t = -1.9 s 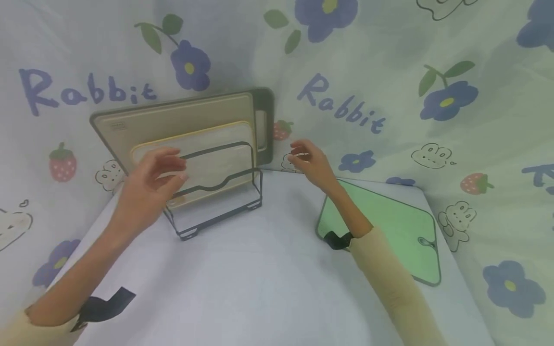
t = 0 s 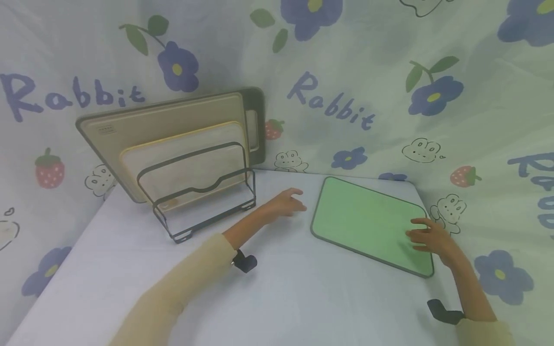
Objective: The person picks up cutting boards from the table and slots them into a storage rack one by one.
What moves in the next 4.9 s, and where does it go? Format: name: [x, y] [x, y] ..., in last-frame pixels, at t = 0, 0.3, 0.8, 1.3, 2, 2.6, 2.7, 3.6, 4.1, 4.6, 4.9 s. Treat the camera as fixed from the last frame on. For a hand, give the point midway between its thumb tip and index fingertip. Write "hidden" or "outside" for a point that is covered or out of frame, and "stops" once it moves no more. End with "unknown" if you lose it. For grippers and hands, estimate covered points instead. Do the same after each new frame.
green cutting board with gray rim: [370, 224] [370, 224] [370, 224] [372, 222] [373, 221] [371, 222] [371, 223] [365, 214] [356, 207] [345, 198] [337, 192]
left hand: [295, 201] [300, 201] [310, 198] [313, 196] [315, 199] [308, 200] [308, 200] [298, 194] [285, 189] [269, 185] [256, 182]
right hand: [403, 229] [414, 232] [425, 234] [418, 236] [417, 235] [417, 234] [418, 234] [420, 225] [414, 215] [408, 205] [403, 197]

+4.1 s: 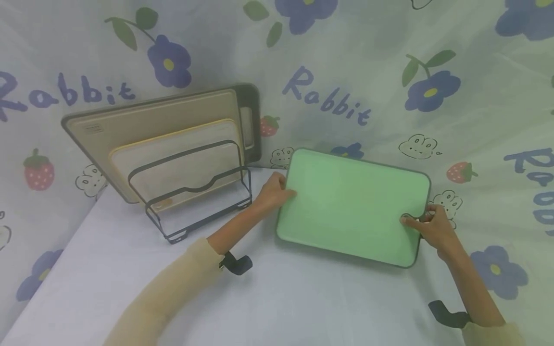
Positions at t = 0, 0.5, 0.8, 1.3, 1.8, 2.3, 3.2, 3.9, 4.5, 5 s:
green cutting board with gray rim: [353, 207] [344, 197] [337, 191] [312, 177] [285, 169] [256, 159] [195, 128] [165, 122] [167, 134] [177, 147]
left hand: [281, 187] [264, 184] [251, 181] [222, 175] [189, 173] [153, 166] [83, 148] [56, 144] [66, 157] [84, 168]
right hand: [411, 212] [405, 202] [400, 195] [382, 178] [359, 163] [336, 146] [286, 108] [254, 95] [248, 108] [249, 121]

